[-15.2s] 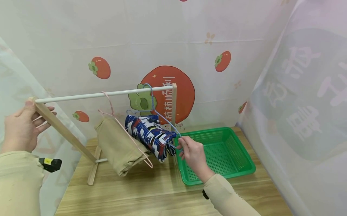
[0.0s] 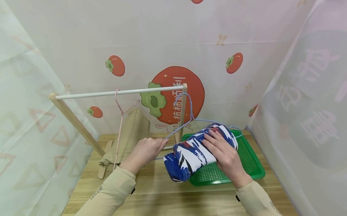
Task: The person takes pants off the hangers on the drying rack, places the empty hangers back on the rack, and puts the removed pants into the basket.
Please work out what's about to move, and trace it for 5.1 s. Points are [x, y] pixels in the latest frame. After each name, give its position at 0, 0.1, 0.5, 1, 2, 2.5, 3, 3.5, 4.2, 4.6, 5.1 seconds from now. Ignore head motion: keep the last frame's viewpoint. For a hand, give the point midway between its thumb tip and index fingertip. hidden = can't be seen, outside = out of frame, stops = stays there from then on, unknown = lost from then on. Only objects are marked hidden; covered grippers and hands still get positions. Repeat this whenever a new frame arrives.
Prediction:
blue, white and red patterned pants: [200, 152] [200, 152] [201, 153] [201, 153] [204, 153] [205, 154] [206, 154] [219, 153] [229, 158] [230, 157] [226, 158]
blue wire hanger: [193, 122] [194, 122] [196, 121] [194, 118] [190, 120] [187, 122] [188, 128] [180, 123] [172, 112] [172, 109] [169, 107]
left hand: [160, 146] [160, 147] [162, 146] [162, 143] [158, 145] [155, 146] [156, 149] [146, 144] [139, 133] [139, 128] [139, 126]
right hand: [203, 146] [203, 146] [203, 148] [202, 148] [213, 142] [214, 142] [214, 142] [231, 138] [248, 143] [248, 143] [241, 144]

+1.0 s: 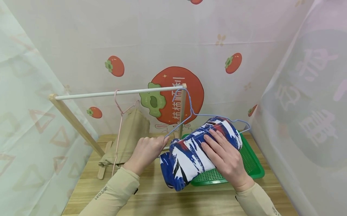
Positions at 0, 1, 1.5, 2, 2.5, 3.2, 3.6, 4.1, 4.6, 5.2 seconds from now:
blue, white and red patterned pants: [201, 152] [204, 153] [204, 154] [205, 153] [218, 153] [228, 158] [230, 156] [225, 157] [223, 155] [224, 152]
blue wire hanger: [194, 118] [189, 120] [187, 122] [188, 128] [179, 123] [171, 112] [172, 110] [169, 107] [166, 112] [164, 116]
left hand: [161, 144] [157, 145] [155, 146] [155, 149] [146, 144] [139, 133] [138, 128] [138, 126] [139, 131] [134, 128]
right hand: [202, 148] [212, 142] [213, 142] [213, 142] [230, 138] [247, 142] [247, 143] [240, 144] [237, 142] [237, 135]

